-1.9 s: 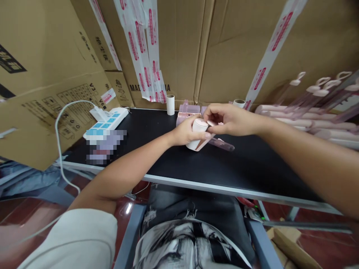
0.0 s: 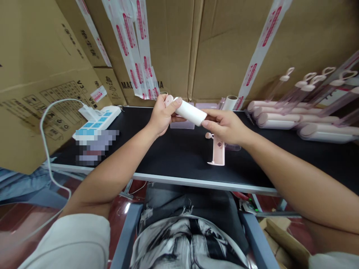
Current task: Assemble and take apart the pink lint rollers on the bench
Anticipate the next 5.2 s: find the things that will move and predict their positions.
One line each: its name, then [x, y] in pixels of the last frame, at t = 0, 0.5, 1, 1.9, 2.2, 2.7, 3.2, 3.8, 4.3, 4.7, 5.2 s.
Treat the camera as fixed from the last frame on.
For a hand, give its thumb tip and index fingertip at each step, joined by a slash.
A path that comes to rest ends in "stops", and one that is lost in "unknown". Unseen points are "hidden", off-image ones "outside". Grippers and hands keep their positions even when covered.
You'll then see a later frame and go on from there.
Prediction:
white lint roll: [190, 112] [192, 110] [186, 106] [195, 107] [205, 106] [202, 127] [197, 111] [160, 111] [160, 113] [158, 110] [158, 110]
pink roller frame: [218, 149] [217, 148] [216, 148] [215, 145] [221, 137] [228, 144] [225, 143] [220, 165] [225, 147] [206, 143] [191, 118]
clear pink roller handle: [233, 146] [230, 146] [229, 145] [228, 144] [236, 139] [246, 145] [241, 149] [232, 158] [246, 150] [221, 144] [204, 120]
round pink end cap: [170, 101] [172, 102] hidden hidden hidden [177, 140] stops
round pink end cap: [204, 119] [208, 116] [210, 112] [213, 113] hidden hidden hidden [191, 138] stops
left hand: [184, 97]/[170, 100] [184, 95]/[176, 102] [176, 87]/[183, 103] [180, 91]/[186, 103] [182, 95]/[178, 107] [184, 138]/[174, 138] [190, 126]/[185, 111] [162, 108]/[159, 102] [164, 113]/[159, 98] [214, 127]/[209, 131] [200, 117]/[204, 118]
right hand: [200, 126]/[192, 117] [204, 122]/[196, 106] [209, 121]/[200, 108] [209, 111]/[209, 122] [220, 106]/[223, 116] [215, 122]/[219, 127] [211, 113]/[214, 122] [197, 147]/[188, 145] [210, 125]/[203, 113] [212, 112]/[208, 103] [199, 130]/[197, 125]

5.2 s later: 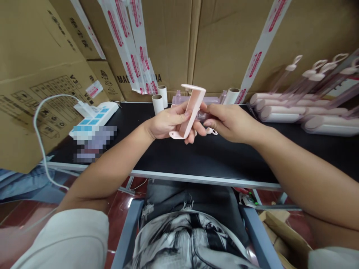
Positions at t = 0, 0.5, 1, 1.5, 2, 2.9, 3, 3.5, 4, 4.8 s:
pink roller frame: [191, 112] [180, 105] [187, 124] [187, 124] [186, 124] stops
clear pink roller handle: [204, 114] [225, 93] [210, 124] [212, 112] [187, 121] [177, 112] [176, 115] [175, 118] [173, 116] [175, 120]
pink hanging loop plug: [211, 131] [211, 131] [209, 131] [201, 121] [191, 131] [191, 128] [192, 125] [192, 128] [189, 125] [190, 124]
left hand: [201, 110]/[204, 112] [183, 108]/[178, 107] [183, 123]/[184, 122] [177, 138]/[177, 125] [181, 129]/[189, 118] [180, 110]/[174, 105] [179, 115]/[176, 110] [177, 123]/[175, 115] [176, 119]/[175, 110] [176, 102]/[171, 89]
right hand: [199, 124]/[197, 120] [214, 108]/[224, 106] [211, 137]/[218, 129] [200, 124]/[209, 118] [195, 130]/[189, 121] [195, 129]/[195, 129] [195, 126]/[197, 127] [193, 129]/[193, 132] [189, 124]/[191, 122] unknown

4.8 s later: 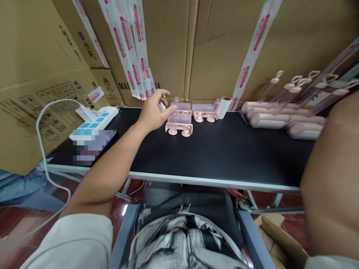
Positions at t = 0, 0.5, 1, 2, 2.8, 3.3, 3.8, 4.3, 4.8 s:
white lint roll: [307, 133] hidden hidden [250, 93] [196, 113] [180, 104] [179, 104] [196, 122] [202, 122]
pink roller frame: [308, 127] hidden hidden [261, 83] [205, 105] [189, 99] [189, 99] [205, 124] [210, 124]
clear pink roller handle: [323, 107] hidden hidden [295, 79] [226, 106] [209, 89] [214, 90] [223, 133] [222, 138]
pink hanging loop plug: [345, 89] hidden hidden [324, 71] [244, 101] [281, 78] [232, 131] [231, 132] [228, 135]
translucent purple roller cover: [297, 132] hidden hidden [212, 122] stops
left hand: [174, 109]/[169, 97] [177, 107]/[172, 104] [196, 127]/[194, 120] [216, 125]/[222, 118] [215, 113]/[201, 106] [195, 88]/[190, 95] [193, 89]/[188, 96] [212, 126]/[207, 115] [216, 130]/[207, 115]

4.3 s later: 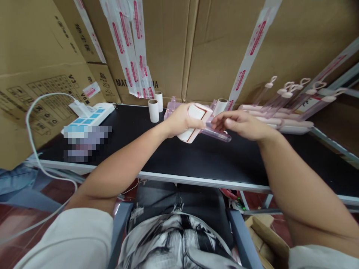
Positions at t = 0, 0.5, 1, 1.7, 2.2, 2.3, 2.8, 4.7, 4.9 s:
white lint roll: [192, 122] [197, 122] [208, 133] [204, 123] [199, 129] [200, 126] [191, 140] [187, 140] [187, 140]
pink roller frame: [200, 124] [205, 125] [216, 131] [211, 137] [208, 138] [208, 137] [222, 125] [196, 94] [195, 94]
clear pink roller handle: [218, 134] [219, 138] [227, 152] [227, 149] [227, 145] [227, 145] [236, 137] [309, 55] [259, 77]
round pink end cap: hidden hidden hidden [207, 115] [202, 117] [204, 114] [201, 140] stops
left hand: [207, 126]/[203, 115] [211, 130]/[203, 115] [218, 146]/[218, 130] [220, 133]/[211, 118] [206, 136]/[205, 118] [206, 133]/[207, 114] [187, 147]/[191, 137] [197, 87]/[200, 89] [199, 91]/[199, 94]
right hand: [220, 124]/[215, 126] [209, 129]/[211, 121] [211, 143]/[216, 128] [213, 133]/[221, 120] [209, 130]/[216, 121] [209, 131]/[215, 121] [229, 117]/[233, 110] [286, 81]/[292, 84] [243, 103]/[252, 94]

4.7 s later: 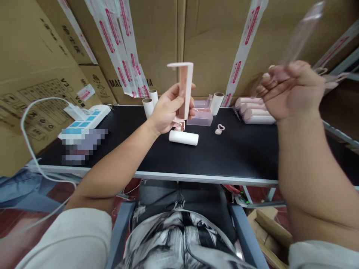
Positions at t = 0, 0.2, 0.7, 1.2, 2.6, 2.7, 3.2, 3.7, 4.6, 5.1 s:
white lint roll: [184, 137] [184, 137] [184, 137] [184, 137] [184, 137] [184, 137] [187, 143] [189, 144] [213, 112] [243, 95]
pink roller frame: [186, 90] [185, 90] [190, 94] [192, 96] [202, 123] stops
clear pink roller handle: [300, 39] [249, 67] [217, 105] [208, 125] [213, 122] stops
round pink end cap: [171, 136] [171, 136] [171, 136] [171, 136] [171, 136] [171, 136] [171, 136] [171, 136] [171, 136] [187, 150]
left hand: [187, 82]/[192, 84] [190, 86]/[191, 90] [194, 91]/[192, 98] [196, 95]/[188, 101] [199, 120]/[202, 118] [198, 121]/[197, 122] [182, 147]/[185, 139] [183, 150]/[184, 141] [182, 133]/[188, 123] [189, 152]/[187, 151]
right hand: [280, 70]/[287, 72] [237, 96]/[246, 86] [210, 122]/[215, 117] [205, 138]/[208, 133] [219, 128]/[226, 127] [222, 122]/[229, 122] [199, 145]/[195, 147] [201, 148]/[196, 145] [219, 101]/[220, 104] [246, 85]/[247, 84]

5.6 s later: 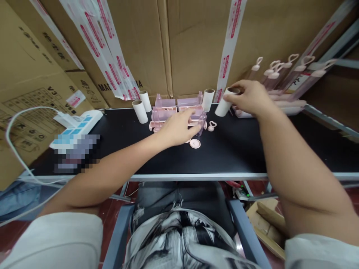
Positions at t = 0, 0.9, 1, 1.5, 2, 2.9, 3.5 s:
white lint roll: [225, 103] [211, 109] stops
clear pink roller handle: [201, 126] [186, 126] [186, 125] [187, 122] [186, 117] stops
pink hanging loop plug: [212, 126] [210, 125] [211, 123] [199, 138] [196, 128] [196, 125] [196, 125]
round pink end cap: [195, 143] [195, 143] [195, 143] [195, 143] [193, 133] [197, 129] [197, 129]
round pink end cap: [182, 146] [186, 139] [186, 139] [187, 134] [186, 129] stops
left hand: [198, 127]/[195, 116] [190, 123]/[191, 114] [190, 125]/[191, 114] [188, 124]/[194, 108] [186, 119]/[188, 104] [128, 82]/[122, 69] [115, 95]/[125, 99]
right hand: [224, 99]/[228, 92] [211, 125]/[214, 123] [211, 120]/[215, 118] [200, 134]/[204, 137] [197, 125]/[199, 127] [228, 89]/[225, 92] [227, 98]/[226, 96]

